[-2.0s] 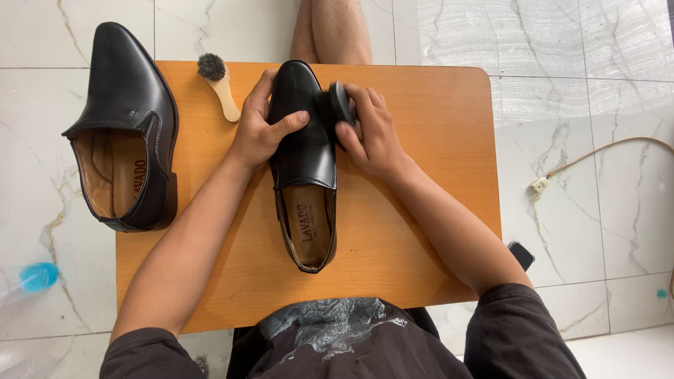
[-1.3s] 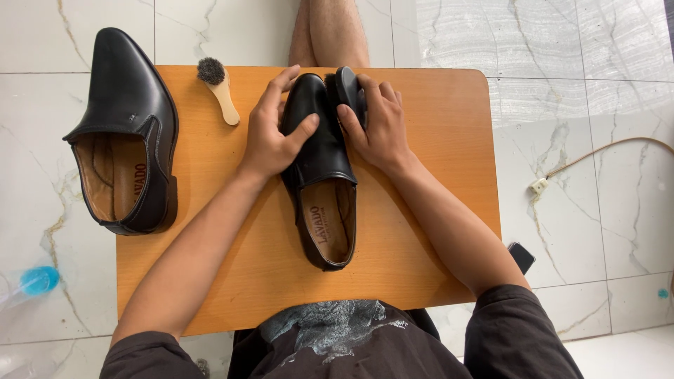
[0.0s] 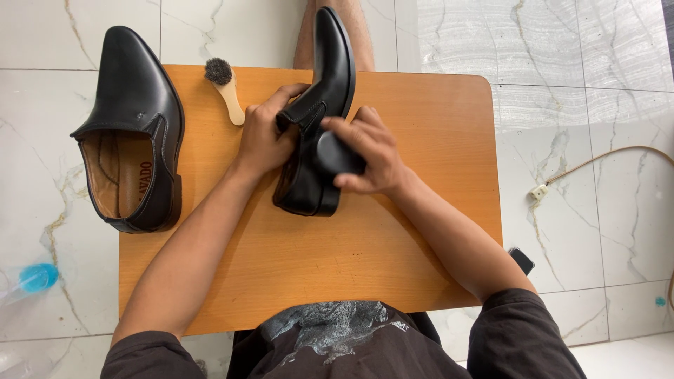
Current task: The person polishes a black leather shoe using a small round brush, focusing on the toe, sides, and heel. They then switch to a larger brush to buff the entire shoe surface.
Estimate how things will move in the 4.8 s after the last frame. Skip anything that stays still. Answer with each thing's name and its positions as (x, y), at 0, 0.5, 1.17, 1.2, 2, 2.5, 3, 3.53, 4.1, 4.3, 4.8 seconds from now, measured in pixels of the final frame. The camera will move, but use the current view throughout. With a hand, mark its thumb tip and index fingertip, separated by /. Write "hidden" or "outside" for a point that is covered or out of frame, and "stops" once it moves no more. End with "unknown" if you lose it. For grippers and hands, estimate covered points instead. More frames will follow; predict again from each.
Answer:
black leather loafer: (318, 116) (312, 134) (316, 120) (315, 119) (312, 144) (322, 151) (323, 153) (328, 152) (337, 138) (332, 149) (342, 134)
black oval shoe brush: (337, 154) (267, 210) (306, 177) (311, 171) (315, 188) (345, 157) (335, 158) (334, 165) (303, 210) (323, 172) (305, 215)
left hand: (297, 112)/(309, 85) (308, 122)/(321, 98) (309, 120)/(319, 99) (310, 120)/(319, 100) (322, 140)/(330, 122) (312, 143)/(333, 121) (320, 141)/(314, 146) (319, 161)/(309, 161) (316, 156)/(303, 166) (316, 154)/(306, 166) (309, 164)/(307, 167)
right hand: (334, 181)/(329, 120) (278, 236)/(242, 200) (285, 196)/(293, 151) (289, 186)/(298, 137) (292, 206)/(319, 174) (318, 167)/(344, 142) (312, 167)/(333, 144) (315, 167)/(335, 152) (291, 210)/(306, 191) (304, 171)/(323, 156) (293, 216)/(305, 194)

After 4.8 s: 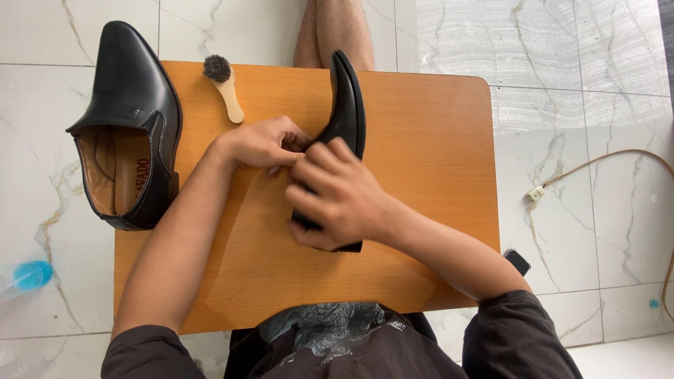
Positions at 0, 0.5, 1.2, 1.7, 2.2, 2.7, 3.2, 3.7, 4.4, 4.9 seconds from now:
black leather loafer: (342, 133) (340, 156) (340, 157) (339, 140) (342, 144) (316, 156) (333, 190) (323, 184) (314, 197) (316, 200)
black oval shoe brush: (305, 214) (308, 254) (309, 271) (325, 227) (393, 124) (357, 142) (382, 144) (365, 134) (374, 133) (377, 115)
left hand: (309, 163)/(307, 166) (316, 167)/(303, 172) (319, 168)/(304, 174) (317, 166)/(307, 169) (317, 162)/(330, 148) (311, 129)/(312, 83) (340, 174)/(350, 103) (332, 132)/(339, 95) (338, 149)/(355, 110) (343, 154)/(363, 114)
right hand: (293, 214)/(305, 192) (299, 271)/(296, 239) (298, 273)/(296, 251) (316, 258)/(308, 222) (374, 110)/(380, 109) (340, 139)/(353, 117) (403, 124)/(387, 123) (375, 131)/(383, 121) (375, 136)/(389, 104) (377, 121)/(388, 91)

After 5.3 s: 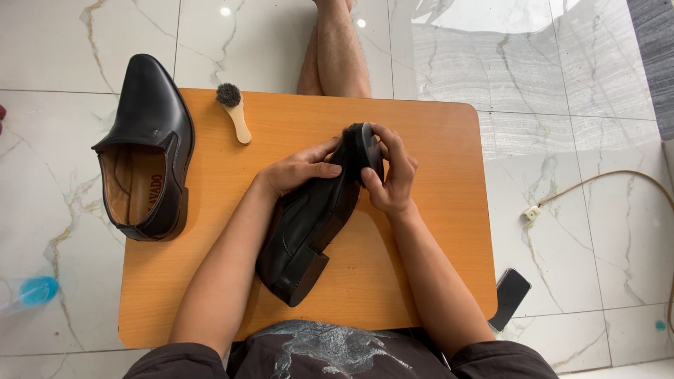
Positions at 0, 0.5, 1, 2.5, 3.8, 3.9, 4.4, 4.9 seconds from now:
black leather loafer: (313, 214) (316, 196) (301, 203) (289, 213) (288, 219) (287, 218) (290, 207) (281, 204)
black oval shoe brush: (364, 153) (357, 143) (340, 179) (347, 167) (354, 137) (352, 156) (352, 144) (328, 193)
left hand: (337, 169)/(356, 136) (327, 139)/(341, 114) (317, 136)/(331, 145) (319, 142)/(338, 156) (324, 157)/(348, 151) (323, 156)/(346, 155) (314, 141)/(327, 163) (304, 135)/(319, 156)
right hand: (368, 155)/(378, 121) (358, 154)/(369, 128) (335, 191)/(348, 147) (347, 169)/(357, 129) (358, 149)/(369, 122) (351, 162)/(362, 127) (347, 161)/(359, 130) (323, 199)/(336, 153)

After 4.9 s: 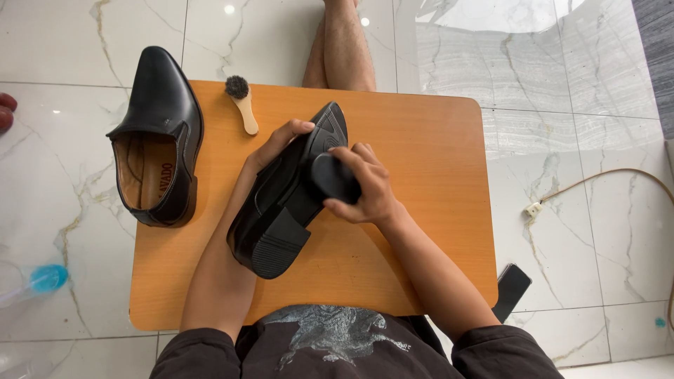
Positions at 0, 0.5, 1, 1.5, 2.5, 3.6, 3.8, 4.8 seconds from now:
black leather loafer: (286, 192) (292, 186) (293, 187) (291, 186) (312, 134) (313, 96) (307, 97) (307, 99)
black oval shoe brush: (333, 179) (346, 149) (345, 157) (325, 189) (369, 129) (364, 137) (356, 140) (353, 147)
left hand: (309, 124)/(324, 145) (304, 119)/(320, 137) (306, 120)/(321, 135) (307, 120)/(322, 135) (282, 97)/(309, 80) (324, 134)/(334, 109) (321, 132)/(334, 113) (317, 134)/(328, 115)
right hand: (328, 185)/(341, 140) (333, 169)/(350, 132) (337, 169)/(352, 131) (319, 203)/(333, 156) (363, 138)/(381, 115) (376, 145)/(372, 118) (355, 152)/(366, 125) (352, 160)/(365, 129)

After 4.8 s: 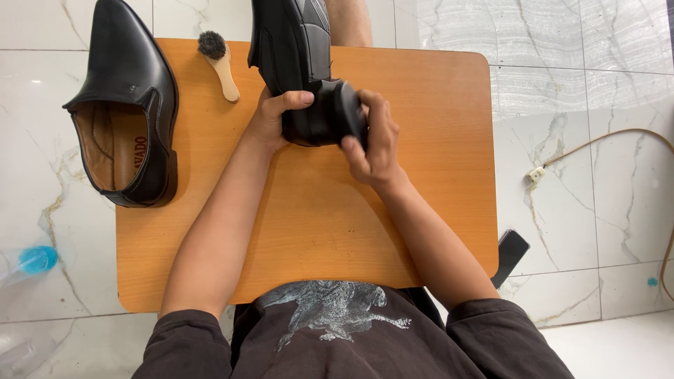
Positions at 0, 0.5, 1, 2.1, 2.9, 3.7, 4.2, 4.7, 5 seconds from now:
black oval shoe brush: (348, 114) (355, 85) (349, 104) (356, 90) (353, 97) (349, 105) (354, 88) (346, 107) (343, 108)
left hand: (306, 98)/(318, 77) (312, 101)/(324, 75) (309, 100)/(322, 76) (319, 105)/(328, 78) (316, 105)/(324, 74) (308, 96)/(317, 70) (309, 94)/(317, 67) (310, 100)/(319, 75) (308, 99)/(318, 74)
right hand: (347, 128)/(360, 92) (354, 103)/(364, 80) (347, 117)/(359, 87) (358, 99)/(365, 79) (351, 109)/(358, 81) (348, 117)/(359, 86) (349, 104)/(360, 75) (347, 119)/(356, 78) (345, 125)/(355, 80)

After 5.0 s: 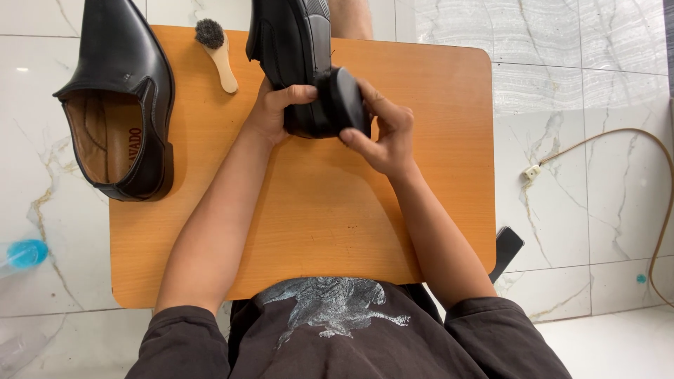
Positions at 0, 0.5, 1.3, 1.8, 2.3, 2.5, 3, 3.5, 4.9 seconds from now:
black leather loafer: (292, 53) (288, 49) (281, 48) (284, 49) (284, 48) (285, 49) (284, 48) (260, 43) (230, 44)
black oval shoe brush: (344, 102) (351, 90) (350, 92) (353, 93) (351, 87) (355, 81) (354, 83) (362, 75) (362, 71)
left hand: (309, 93)/(319, 67) (311, 90)/(318, 62) (311, 86)/(317, 56) (315, 88)/(321, 57) (315, 86)/(314, 53) (318, 85)/(318, 55) (317, 78)/(312, 53) (310, 59)/(290, 43) (312, 67)/(306, 36)
right hand: (346, 119)/(357, 74) (351, 108)/(360, 72) (360, 106)/(357, 70) (363, 102)/(358, 70) (363, 100)/(358, 70) (359, 98)/(360, 68) (364, 98)/(357, 70) (345, 96)/(376, 60) (345, 90)/(377, 55)

